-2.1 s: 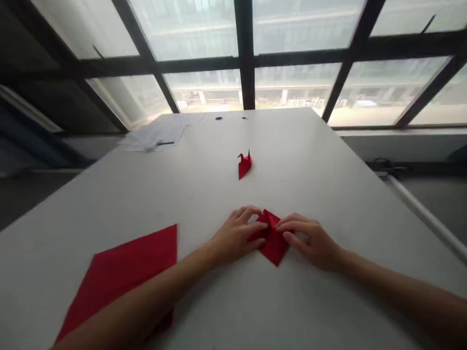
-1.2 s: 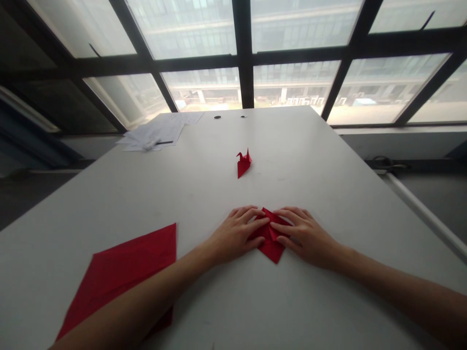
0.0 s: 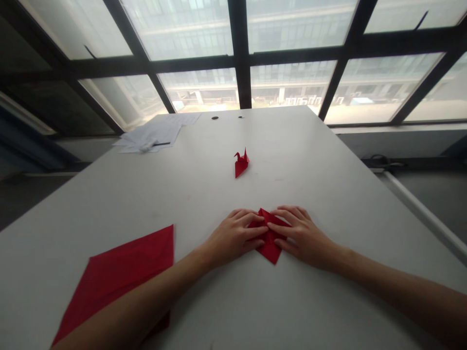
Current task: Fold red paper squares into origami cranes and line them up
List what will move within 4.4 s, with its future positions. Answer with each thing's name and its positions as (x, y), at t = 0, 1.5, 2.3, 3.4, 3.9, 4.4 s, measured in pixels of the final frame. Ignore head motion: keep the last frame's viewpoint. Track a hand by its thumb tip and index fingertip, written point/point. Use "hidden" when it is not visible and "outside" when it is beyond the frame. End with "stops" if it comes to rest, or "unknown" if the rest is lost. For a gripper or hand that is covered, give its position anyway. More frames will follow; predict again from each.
left hand: (263, 241)/(269, 232) (264, 242)/(273, 235) (265, 243)/(275, 242) (269, 258)/(277, 250) (267, 257)/(276, 251) (267, 256)/(276, 249)
right hand: (278, 238)/(267, 229) (282, 228)/(271, 222) (281, 235)/(272, 218) (280, 238)/(271, 225) (281, 233)/(273, 213) (281, 231)/(271, 207)

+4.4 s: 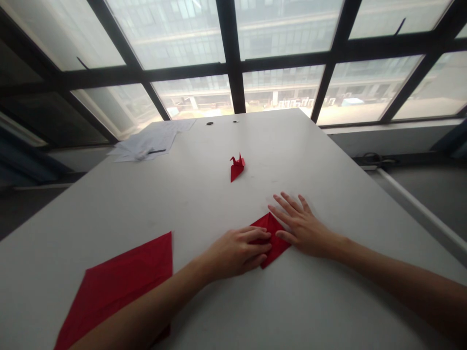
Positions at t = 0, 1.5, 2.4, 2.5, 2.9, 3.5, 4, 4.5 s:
partly folded red origami paper: (269, 238) (268, 233) (265, 227) (265, 227) (265, 224) (270, 214) (274, 225) (266, 219)
left hand: (265, 257)/(274, 250) (265, 266)/(277, 244) (261, 251)/(271, 243) (260, 248)/(269, 243) (256, 237)/(262, 235) (241, 212)/(247, 203) (265, 252)/(277, 229) (266, 252)/(271, 219)
right hand: (279, 232)/(268, 209) (279, 227)/(266, 209) (278, 247)/(265, 224) (278, 248)/(265, 224) (277, 245)/(265, 225) (282, 213)/(277, 201) (283, 215)/(277, 200) (274, 234)/(264, 213)

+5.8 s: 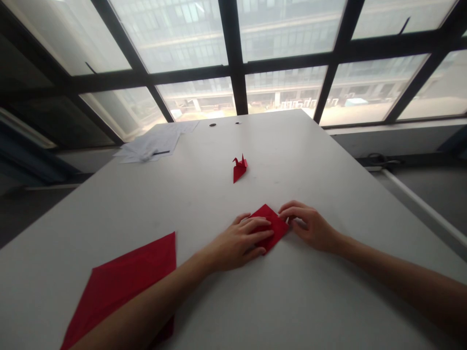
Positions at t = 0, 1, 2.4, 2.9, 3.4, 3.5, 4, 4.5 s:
left hand: (266, 252)/(276, 234) (263, 248)/(275, 245) (259, 270)/(262, 270) (268, 277)/(281, 252) (268, 276)/(279, 251) (268, 276)/(279, 250) (262, 258)/(275, 242) (259, 273)/(263, 265)
right hand: (293, 223)/(279, 222) (280, 226)/(277, 225) (279, 226)/(270, 225) (283, 229)/(273, 221) (287, 248)/(274, 222) (287, 254)/(279, 219) (284, 260)/(271, 225) unknown

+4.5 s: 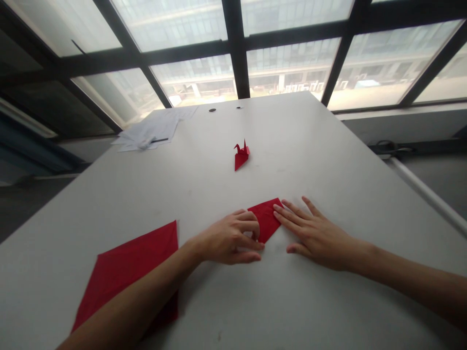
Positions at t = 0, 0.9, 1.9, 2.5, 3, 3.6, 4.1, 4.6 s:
partly folded red origami paper: (266, 219) (275, 222) (277, 223) (274, 225) stops
left hand: (261, 261)/(265, 253) (270, 246)/(274, 226) (272, 244)/(279, 222) (268, 238)/(274, 225) (267, 238)/(273, 222) (265, 230)/(268, 205) (262, 223)/(267, 206) (267, 232)/(277, 219)

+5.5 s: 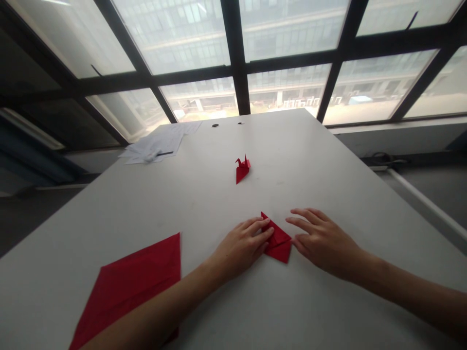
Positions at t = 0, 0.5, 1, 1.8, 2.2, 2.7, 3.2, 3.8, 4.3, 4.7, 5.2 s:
partly folded red origami paper: (275, 239) (273, 239) (271, 234) (266, 224) (272, 230) (275, 224) (278, 225) (268, 251) (264, 254) stops
left hand: (268, 243)/(277, 233) (261, 239)/(264, 211) (260, 233)/(267, 213) (260, 229)/(260, 212) (260, 229)/(268, 221) (261, 200)/(265, 188) (273, 235)/(279, 228) (265, 270)/(268, 252) (252, 268)/(262, 269) (251, 268)/(260, 253) (246, 257)/(257, 241)
right hand: (293, 239)/(290, 241) (281, 259)/(271, 237) (282, 230)/(271, 217) (282, 230)/(273, 223) (284, 227)/(274, 221) (287, 221)/(280, 219) (288, 220)/(283, 222) (282, 245)/(269, 246) (278, 253)/(271, 250) (281, 246)/(270, 249) (283, 245)/(269, 247)

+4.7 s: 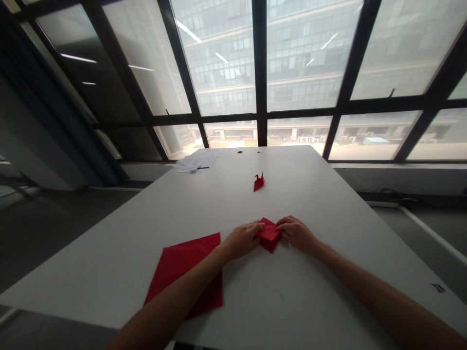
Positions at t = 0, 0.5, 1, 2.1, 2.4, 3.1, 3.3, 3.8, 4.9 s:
partly folded red origami paper: (269, 234) (269, 234) (270, 234) (269, 242) (261, 247) (257, 251) (262, 239) (271, 229) (269, 227)
left hand: (260, 239)/(268, 230) (258, 233)/(266, 225) (258, 226)/(260, 231) (264, 223)/(264, 233) (264, 223)/(261, 235) (265, 223)/(265, 237) (261, 220)/(266, 218) (266, 235)/(274, 224) (267, 236)/(270, 235)
right hand: (282, 232)/(274, 232) (283, 231)/(274, 230) (280, 228)/(275, 228) (278, 223)/(279, 237) (272, 235)/(269, 235) (270, 237)/(272, 244) (274, 230)/(276, 238) (279, 222)/(279, 228) (275, 237)/(271, 239)

